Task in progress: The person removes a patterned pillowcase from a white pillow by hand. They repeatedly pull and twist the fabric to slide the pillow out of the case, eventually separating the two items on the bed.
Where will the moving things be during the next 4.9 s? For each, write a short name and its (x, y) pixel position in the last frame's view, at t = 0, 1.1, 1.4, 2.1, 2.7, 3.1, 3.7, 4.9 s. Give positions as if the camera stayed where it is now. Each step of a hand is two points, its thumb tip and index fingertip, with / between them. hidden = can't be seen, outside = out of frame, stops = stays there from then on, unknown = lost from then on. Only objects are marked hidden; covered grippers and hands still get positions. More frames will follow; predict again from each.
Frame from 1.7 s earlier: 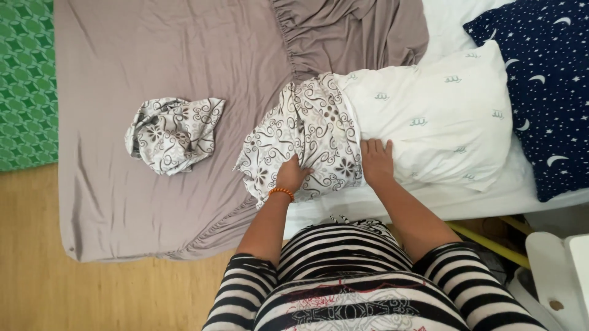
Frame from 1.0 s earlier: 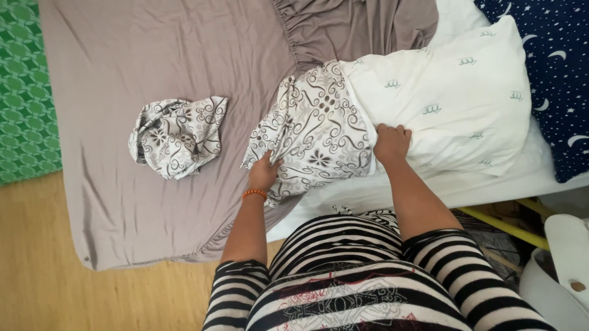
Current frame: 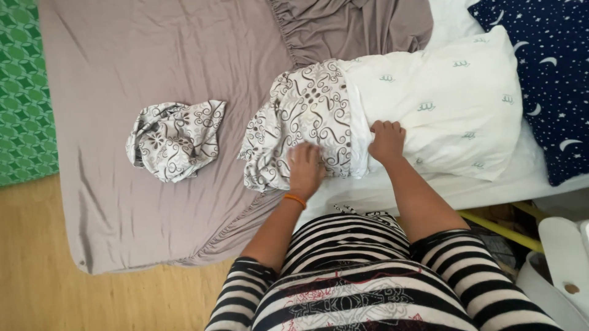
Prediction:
white pillow: (410, 110) (398, 109) (388, 114) (397, 123) (420, 135) (410, 136) (401, 139) (396, 159)
swirl-patterned pillowcase: (299, 124) (280, 128) (277, 129) (273, 150) (270, 155) (283, 148) (265, 162) (285, 166)
left hand: (322, 166)/(319, 147) (333, 167)/(314, 151) (323, 169)/(307, 153) (310, 133)/(307, 121) (341, 136)/(325, 112) (341, 149)/(341, 130) (288, 149)/(291, 138) (290, 158)/(280, 160)
right hand: (377, 141)/(373, 132) (366, 168)/(355, 159) (367, 178)/(360, 167) (362, 150)/(359, 129) (349, 141)/(356, 122) (350, 150)/(362, 135) (356, 147)/(365, 133) (340, 176)/(345, 147)

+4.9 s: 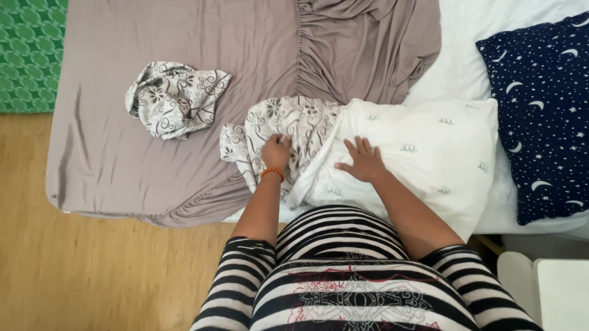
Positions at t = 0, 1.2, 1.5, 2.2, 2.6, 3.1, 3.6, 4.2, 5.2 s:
white pillow: (391, 161) (374, 166) (373, 163) (376, 155) (376, 161) (396, 149) (435, 130) (426, 138) (421, 138)
swirl-patterned pillowcase: (283, 143) (259, 150) (263, 148) (266, 144) (264, 148) (302, 126) (322, 81) (314, 112) (310, 112)
left hand: (290, 136)/(279, 136) (229, 136)/(225, 135) (248, 138)/(235, 140) (283, 119)/(276, 106) (286, 123)/(283, 125) (315, 110)/(315, 113) (308, 92)/(312, 84) (313, 98)/(281, 86) (273, 90)/(278, 94)
right hand: (335, 165)/(346, 139) (338, 152)/(344, 151) (336, 151)/(344, 149) (339, 157)/(345, 152) (347, 141)/(352, 137) (366, 127)/(369, 79) (390, 84)/(406, 73) (360, 142)/(362, 115) (359, 144)/(360, 113)

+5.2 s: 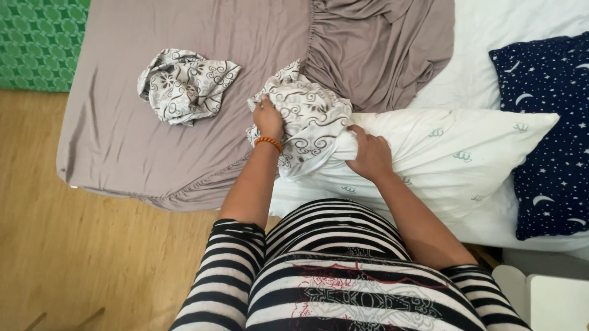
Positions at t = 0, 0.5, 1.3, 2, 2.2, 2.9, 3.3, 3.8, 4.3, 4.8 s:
white pillow: (410, 158) (407, 155) (411, 156) (410, 155) (411, 156) (414, 151) (429, 116) (386, 148) (394, 151) (394, 151)
swirl-patterned pillowcase: (302, 120) (291, 119) (289, 111) (279, 110) (279, 108) (281, 112) (252, 72) (269, 115) (280, 111) (279, 108)
left hand: (265, 95)/(270, 99) (259, 122)/(265, 111) (336, 123)/(324, 96) (294, 110)/(291, 100) (289, 109)/(285, 99) (299, 117)/(287, 119) (260, 75)/(260, 72) (288, 177)/(266, 173) (313, 158)/(294, 129) (319, 148)/(294, 120)
right hand: (348, 158)/(351, 127) (347, 161)/(349, 130) (349, 151)/(355, 124) (352, 158)/(355, 127) (351, 160)/(354, 129) (370, 143)/(373, 119) (382, 94)/(385, 81) (362, 199)/(345, 175) (358, 151)/(349, 132) (329, 177)/(336, 131)

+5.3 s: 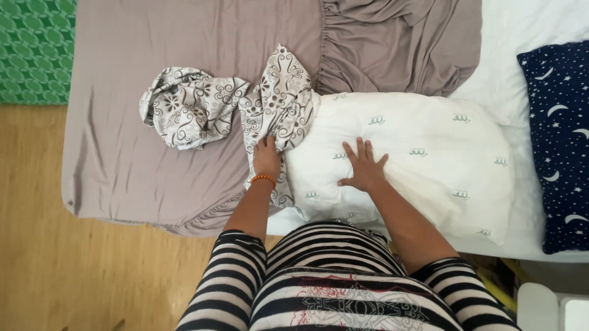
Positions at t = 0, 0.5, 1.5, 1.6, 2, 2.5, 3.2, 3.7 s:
white pillow: (396, 161) (388, 160) (386, 156) (387, 156) (387, 157) (396, 156) (426, 142) (427, 140)
swirl-patterned pillowcase: (276, 115) (269, 113) (262, 108) (263, 107) (254, 113) (258, 133) stops
left hand: (281, 153)/(273, 138) (300, 135)/(286, 107) (277, 128)/(280, 111) (275, 129)/(277, 112) (250, 128)/(242, 127) (301, 138)/(290, 127) (366, 126)/(350, 117) (393, 133)/(376, 120)
right hand: (338, 186)/(345, 143) (331, 142)/(339, 114) (347, 145)/(347, 141) (349, 146)/(351, 143) (375, 152)/(376, 149) (382, 150)/(385, 148) (440, 173)/(452, 149) (463, 170)/(496, 165)

